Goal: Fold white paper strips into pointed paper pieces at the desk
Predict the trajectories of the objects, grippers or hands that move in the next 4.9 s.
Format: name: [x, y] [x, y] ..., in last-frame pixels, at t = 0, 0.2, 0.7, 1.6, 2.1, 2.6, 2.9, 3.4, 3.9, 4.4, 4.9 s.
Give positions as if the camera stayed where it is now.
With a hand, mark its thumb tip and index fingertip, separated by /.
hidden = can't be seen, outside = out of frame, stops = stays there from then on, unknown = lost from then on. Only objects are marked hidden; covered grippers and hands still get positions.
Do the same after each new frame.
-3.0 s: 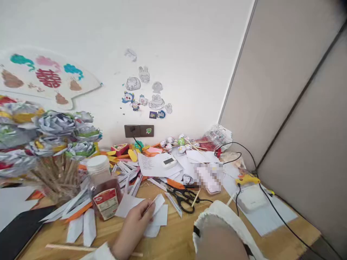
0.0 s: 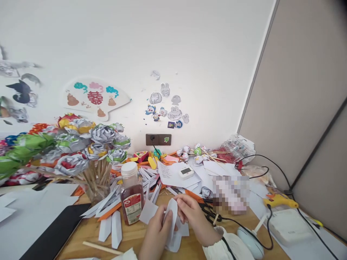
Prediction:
folded white paper strip: [171, 219] [171, 220] [172, 229] [171, 226] [171, 228] [171, 228] [171, 228] [171, 229] [168, 227] [174, 233] [174, 206]
left hand: [173, 210]/[173, 219] [174, 211]/[174, 221] [174, 211]/[177, 217] [177, 211]/[175, 219] [176, 211]/[177, 217] [178, 212]/[176, 218] [176, 212]/[176, 217] [176, 213]/[175, 219] [173, 209]/[174, 214] [172, 208]/[174, 212] unknown
right hand: [178, 199]/[173, 202] [174, 205]/[174, 204] [173, 208]/[175, 209] [175, 205]/[176, 209] [176, 207]/[176, 211] [175, 205]/[176, 210] [176, 206]/[177, 212] [177, 205]/[176, 212] [176, 208]/[171, 205] [177, 209]/[169, 204] [187, 194]/[186, 189]

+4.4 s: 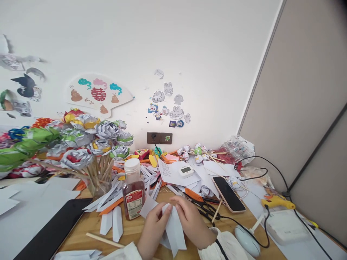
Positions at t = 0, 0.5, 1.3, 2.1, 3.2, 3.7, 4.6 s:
folded white paper strip: [174, 228] [174, 203] [169, 194] [174, 194] [174, 196] stops
right hand: [178, 206]/[170, 201] [187, 192]/[187, 187] [177, 215]/[171, 199] [177, 208]/[176, 209] [178, 210]/[176, 210] [177, 210]/[175, 207] [178, 206]/[177, 198]

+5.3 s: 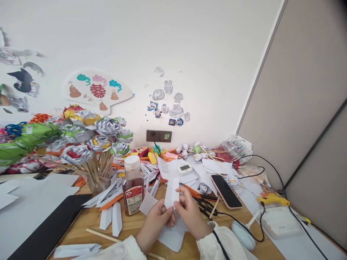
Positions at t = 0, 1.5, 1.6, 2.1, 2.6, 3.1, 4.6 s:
folded white paper strip: [172, 194] [170, 216] [170, 216] [171, 215] [170, 217] [170, 216] [174, 206]
left hand: [177, 205]/[174, 209] [175, 204]/[174, 209] [175, 204]/[174, 209] [176, 207]/[176, 208] [175, 203]/[175, 211] [176, 204]/[175, 213] [169, 199]/[167, 202]
right hand: [176, 203]/[175, 193] [174, 202]/[172, 202] [173, 202]/[173, 203] [176, 197]/[174, 204] [174, 201]/[175, 204] [175, 199]/[176, 205] [182, 197]/[179, 187]

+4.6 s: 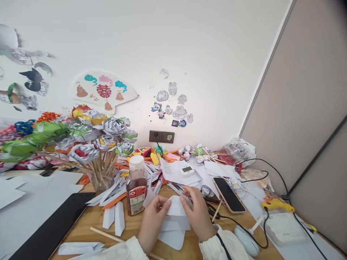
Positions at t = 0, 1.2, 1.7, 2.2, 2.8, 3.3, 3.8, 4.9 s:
folded white paper strip: [176, 207] [176, 214] [172, 197] [173, 195] [176, 193] [177, 193] [177, 194] [176, 197]
left hand: [172, 200]/[170, 203] [176, 205]/[170, 220] [168, 196]/[169, 205] [172, 198]/[171, 204] [175, 203]/[175, 210] [180, 206]/[178, 212] [179, 205]/[177, 212] [176, 206]/[175, 213]
right hand: [184, 198]/[182, 189] [183, 200]/[177, 201] [184, 201]/[177, 197] [179, 209]/[171, 204] [177, 206]/[175, 203] [179, 205]/[176, 204] [178, 206]/[176, 204] [187, 193]/[186, 187]

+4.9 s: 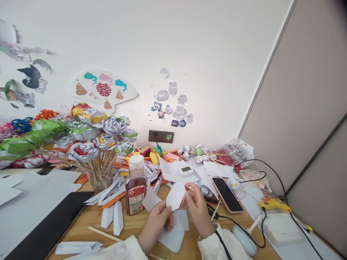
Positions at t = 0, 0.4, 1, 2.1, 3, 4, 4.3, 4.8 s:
folded white paper strip: [176, 196] [177, 205] [175, 202] [175, 206] [175, 211] stops
left hand: [175, 206]/[174, 213] [171, 207]/[170, 218] [170, 197]/[173, 193] [171, 199]/[172, 200] [174, 204]/[176, 205] [174, 203]/[172, 210] stops
right hand: [187, 193]/[185, 187] [184, 192]/[181, 196] [182, 196]/[180, 196] [180, 199]/[179, 202] [178, 205]/[177, 206] [181, 204]/[177, 204] [183, 200]/[179, 198] [184, 200]/[182, 194]

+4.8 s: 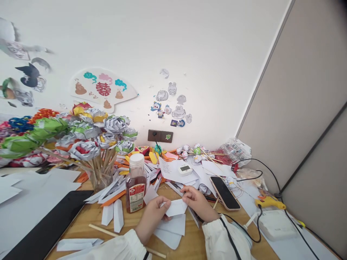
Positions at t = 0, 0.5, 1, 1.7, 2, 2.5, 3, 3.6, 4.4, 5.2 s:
folded white paper strip: [176, 208] [176, 208] [181, 208] [176, 197] [172, 200] [175, 198] [176, 200] [177, 202] [177, 206] [175, 209]
left hand: [174, 200]/[171, 206] [174, 200]/[171, 206] [177, 207]/[175, 213] [176, 202]/[172, 206] [172, 196]/[168, 198] [170, 195]/[168, 195] [172, 198]/[170, 196] [173, 199]/[172, 198] [176, 202]/[174, 205] [176, 204]/[174, 207]
right hand: [183, 198]/[181, 192] [184, 198]/[183, 190] [185, 194]/[185, 187] [178, 206]/[176, 205] [179, 203]/[177, 199] [181, 199]/[179, 198] [182, 196]/[179, 193] [184, 196]/[181, 197] [181, 198]/[179, 202] [178, 203]/[176, 205]

